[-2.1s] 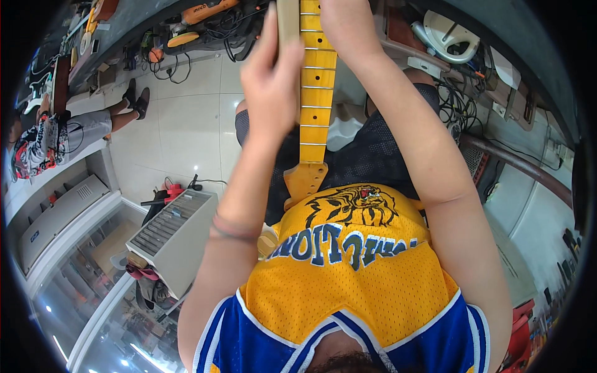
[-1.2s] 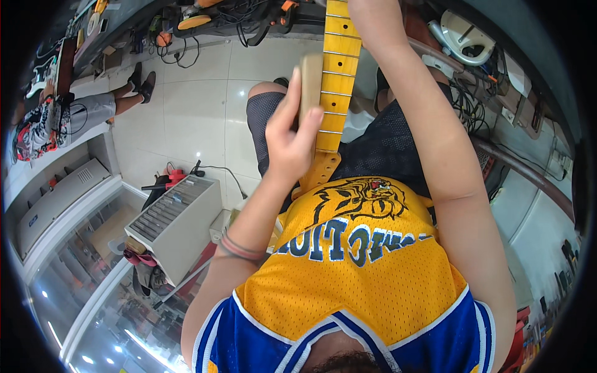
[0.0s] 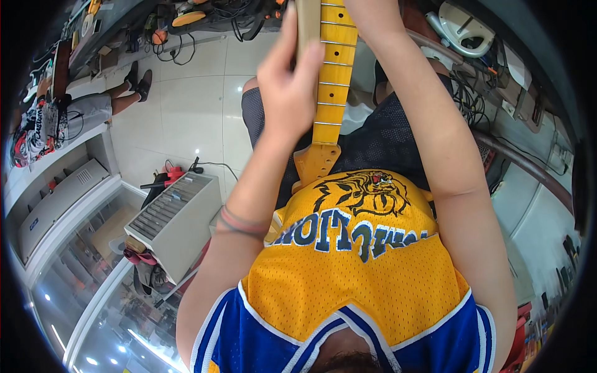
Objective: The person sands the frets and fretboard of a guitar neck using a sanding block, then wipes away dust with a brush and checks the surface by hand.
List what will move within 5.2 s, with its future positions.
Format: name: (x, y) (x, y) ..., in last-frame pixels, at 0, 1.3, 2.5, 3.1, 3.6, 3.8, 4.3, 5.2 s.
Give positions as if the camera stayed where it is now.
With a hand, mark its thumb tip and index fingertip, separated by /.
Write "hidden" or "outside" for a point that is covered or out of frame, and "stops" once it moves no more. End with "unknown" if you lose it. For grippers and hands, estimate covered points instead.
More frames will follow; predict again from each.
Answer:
yellow maple guitar neck: (337, 54) (341, 61) (336, 40) stops
wooden sanding block: (308, 26) (248, 96) (270, 81) (273, 77) (268, 81) (267, 82) (267, 82) (263, 88)
left hand: (323, 43)/(299, 8) (238, 80)/(253, 67) (258, 66)/(274, 52) (254, 63)/(275, 71) (254, 66)/(273, 74) (253, 66)/(273, 73) (254, 66)/(271, 70) (255, 68)/(272, 77)
right hand: outside outside outside (369, 341)/(366, 344) outside (484, 368)/(454, 369) outside outside

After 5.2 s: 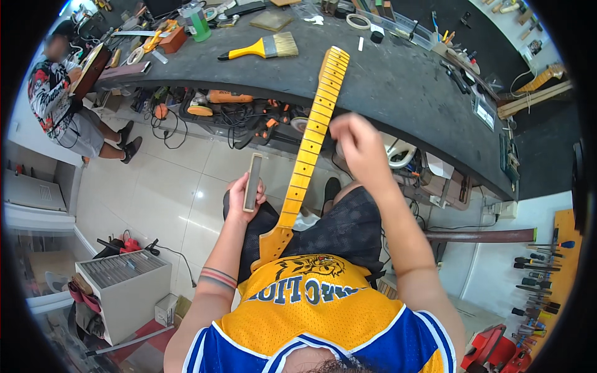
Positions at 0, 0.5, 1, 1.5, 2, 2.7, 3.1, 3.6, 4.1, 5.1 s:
yellow maple guitar neck: (311, 149) (311, 149) (311, 149) (311, 149) (304, 148) (297, 166) stops
wooden sanding block: (253, 183) (246, 186) (255, 67) (255, 93) stops
yellow-handled paintbrush: (262, 48) (255, 50) (342, 45) (322, 192) (317, 163) (335, 195) (312, 188) (361, 115) (363, 120) (339, 94)
left hand: (245, 169)/(256, 178) (248, 174)/(256, 170) (263, 68)/(257, 53) (278, 213)/(278, 175) (290, 229)/(293, 214) (284, 231)/(287, 214) (286, 230)/(289, 213) (286, 228)/(286, 213) stops
right hand: (340, 131)/(333, 128) (256, 52)/(257, 42) (347, 8)/(359, 0) (321, 187)/(326, 167) (325, 156)/(334, 144) (329, 200)/(336, 186) (316, 182)/(319, 172) (359, 103)/(369, 93) (361, 104)/(371, 96) (352, 68)/(361, 63)

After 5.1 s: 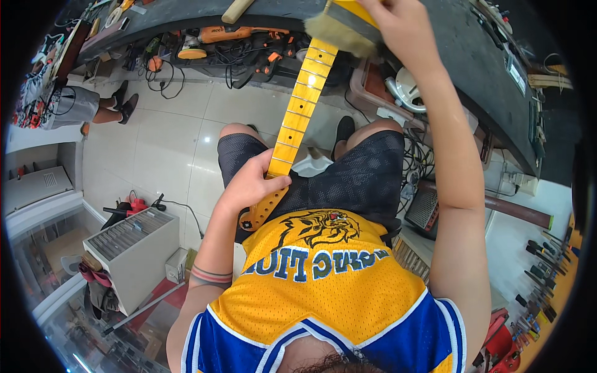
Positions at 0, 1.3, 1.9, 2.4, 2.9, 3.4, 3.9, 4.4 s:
yellow maple guitar neck: (302, 104) (302, 99) (303, 99) (298, 104) (302, 114) (305, 128) (311, 127) (310, 129)
yellow-handled paintbrush: (354, 12) outside outside (460, 27) (463, 50) stops
left hand: (289, 178)/(289, 164) (285, 184)/(285, 168) (284, 185)/(283, 171) (285, 190)/(288, 165) (284, 197)/(281, 151) (286, 198)/(285, 162) (294, 190)/(287, 173) (292, 199)/(287, 172)
right hand: outside outside outside (460, 6)/(464, 9) (373, 74)/(370, 61) (330, 108)/(302, 102) (336, 108)/(304, 103) (336, 108)/(305, 103)

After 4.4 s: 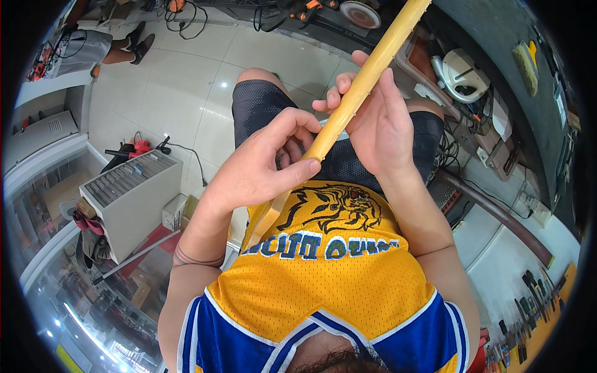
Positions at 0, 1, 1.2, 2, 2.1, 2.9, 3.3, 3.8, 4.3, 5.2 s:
yellow maple guitar neck: (365, 83) (363, 84) (363, 83) (355, 81) (353, 81) (339, 87) (340, 89) (342, 88) (343, 85) (335, 56)
left hand: (318, 165)/(317, 130) (317, 153)/(318, 131) (317, 152)/(317, 130) (311, 158)/(306, 133) (307, 159)/(302, 134) (288, 166)/(292, 136) (287, 168)/(293, 140) (290, 170)/(295, 141) (287, 168)/(295, 140) outside
right hand: (394, 69)/(355, 53) (393, 70)/(353, 52) (393, 69)/(353, 53) (375, 76)/(341, 60) (372, 78)/(338, 63) (352, 87)/(322, 76) (358, 80)/(337, 67) (361, 66)/(361, 52) (369, 66)/(361, 51) outside

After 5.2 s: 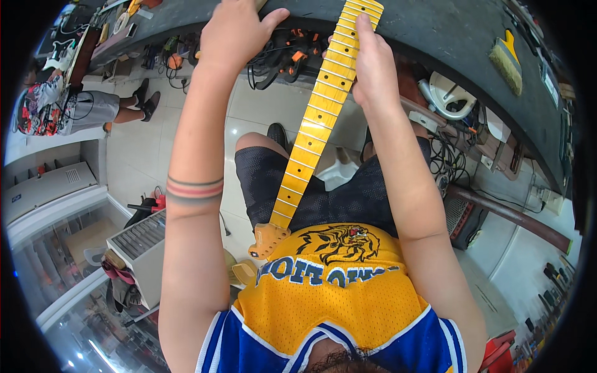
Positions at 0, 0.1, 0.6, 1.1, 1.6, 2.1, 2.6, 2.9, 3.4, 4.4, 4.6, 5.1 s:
wooden sanding block: (258, 4) outside (290, 59) (312, 53) (311, 54) (318, 40) (314, 44) (326, 1) (331, 9) (316, 46) (330, 1) outside
left hand: (275, 2)/outside outside (268, 53)/(309, 39) (321, 75)/(303, 31) (324, 77)/(304, 32) (329, 59)/(313, 17) (330, 60)/(314, 17) (340, 19)/outside (339, 27)/outside (333, 57)/(317, 17) (340, 21)/outside (342, 14)/outside
right hand: (364, 15)/(339, 26) (365, 15)/(339, 26) (363, 16)/(341, 26) (356, 15)/(343, 35) (356, 16)/(345, 37) (354, 19)/(344, 38) stops

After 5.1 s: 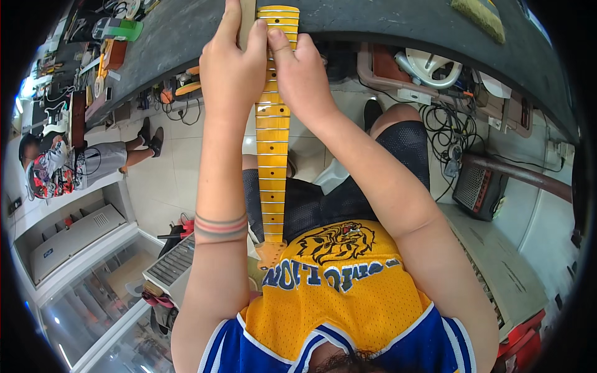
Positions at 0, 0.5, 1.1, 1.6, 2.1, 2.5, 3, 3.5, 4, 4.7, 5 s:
wooden sanding block: (247, 19) (255, 26) (247, 72) (245, 40) (250, 15) (250, 26) (248, 11) (251, 16) (250, 25) (248, 74) (254, 62)
left hand: (263, 28)/outside (270, 42)/(242, 10) (265, 75)/(236, 38) (264, 50)/(239, 16) (265, 26)/outside (268, 40)/(243, 6) (267, 21)/outside (265, 21)/outside (269, 38)/(244, 3) (264, 81)/(237, 45) (267, 79)/(242, 43)

